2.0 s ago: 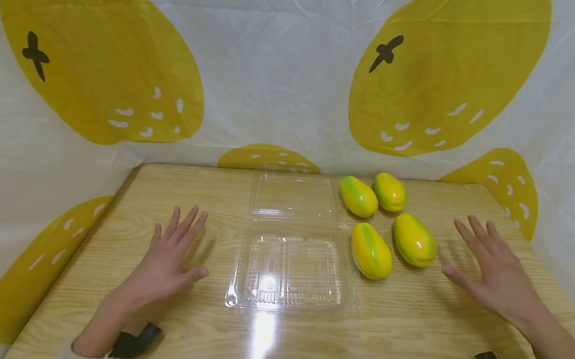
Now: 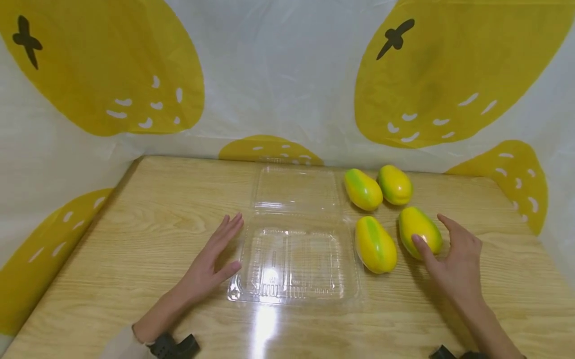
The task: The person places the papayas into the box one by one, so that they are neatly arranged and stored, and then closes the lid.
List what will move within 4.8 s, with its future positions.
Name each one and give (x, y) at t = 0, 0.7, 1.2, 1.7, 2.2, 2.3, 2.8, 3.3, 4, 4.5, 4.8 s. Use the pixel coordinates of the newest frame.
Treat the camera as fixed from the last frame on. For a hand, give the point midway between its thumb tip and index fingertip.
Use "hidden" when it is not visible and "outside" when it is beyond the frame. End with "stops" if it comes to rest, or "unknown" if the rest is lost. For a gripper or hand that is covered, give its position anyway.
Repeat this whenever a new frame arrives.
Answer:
yellow-green papaya: (420, 232) (419, 232) (419, 233) (422, 234) (431, 219) (429, 214) (414, 205) (393, 197) (360, 195) (340, 195) (325, 192)
right hand: (433, 228) (435, 229) (434, 232) (439, 231) (449, 220) (445, 216) (430, 207) (410, 200) (375, 199) (355, 200) (339, 198)

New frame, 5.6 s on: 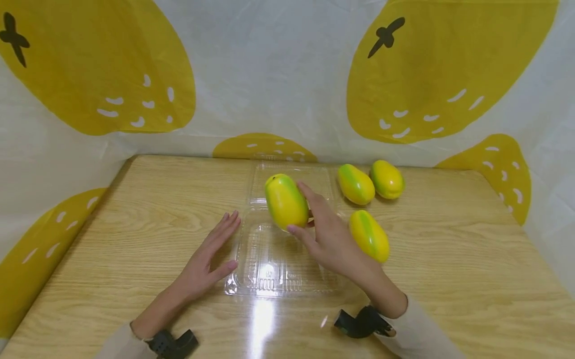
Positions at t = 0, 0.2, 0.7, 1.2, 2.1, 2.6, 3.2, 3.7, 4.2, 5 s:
yellow-green papaya: (287, 202) (284, 206) (275, 215) (271, 222) (266, 225) stops
right hand: (298, 206) (295, 208) (286, 218) (283, 224) (279, 226) (279, 227) (278, 226) (281, 223) (297, 218) (349, 220)

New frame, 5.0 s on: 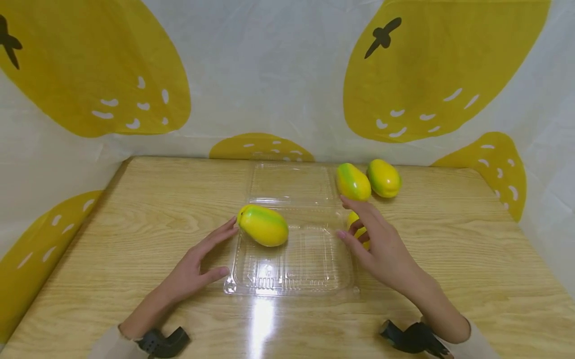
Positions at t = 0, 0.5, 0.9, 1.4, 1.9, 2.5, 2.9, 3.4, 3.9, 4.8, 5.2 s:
yellow-green papaya: (359, 230) (359, 230) (359, 230) (366, 235) (366, 236) (367, 234) (370, 234) (376, 229) (373, 215) (348, 202) (336, 203)
right hand: (346, 219) (370, 219) (376, 221) (378, 225) (374, 226) (377, 227) (381, 226) (387, 223) (385, 215) (362, 204) (350, 207)

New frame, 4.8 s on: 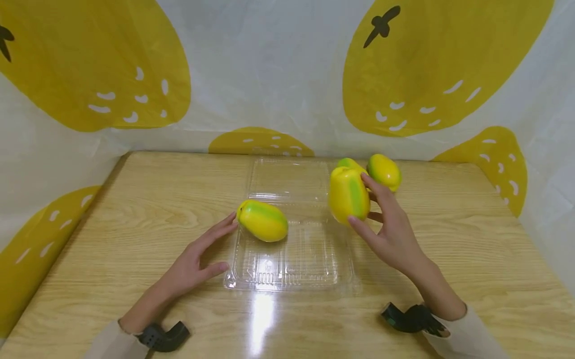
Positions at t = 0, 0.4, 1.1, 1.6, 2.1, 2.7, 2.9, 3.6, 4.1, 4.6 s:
yellow-green papaya: (349, 195) (336, 197) (320, 211) (314, 219) (312, 222) stops
right hand: (362, 199) (350, 202) (331, 215) (325, 224) (322, 226) (320, 227) (320, 227) (321, 227) stops

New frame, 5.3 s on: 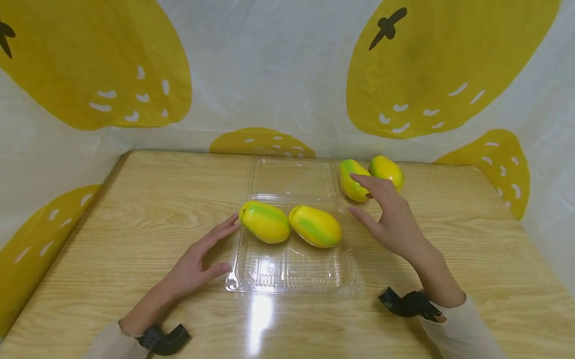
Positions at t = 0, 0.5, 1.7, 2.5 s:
right hand: (358, 195) (389, 169) (407, 167) (400, 169)

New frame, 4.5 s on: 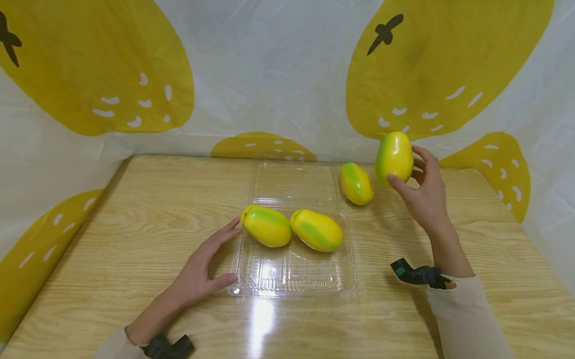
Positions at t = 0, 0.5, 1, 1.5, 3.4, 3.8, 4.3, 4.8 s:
yellow-green papaya: (394, 160) (385, 159) (379, 159) (360, 171) (305, 214) (296, 226) (285, 238) (274, 253)
right hand: (408, 161) (398, 162) (390, 164) (372, 173) (320, 222) (310, 232) (297, 245) (286, 257)

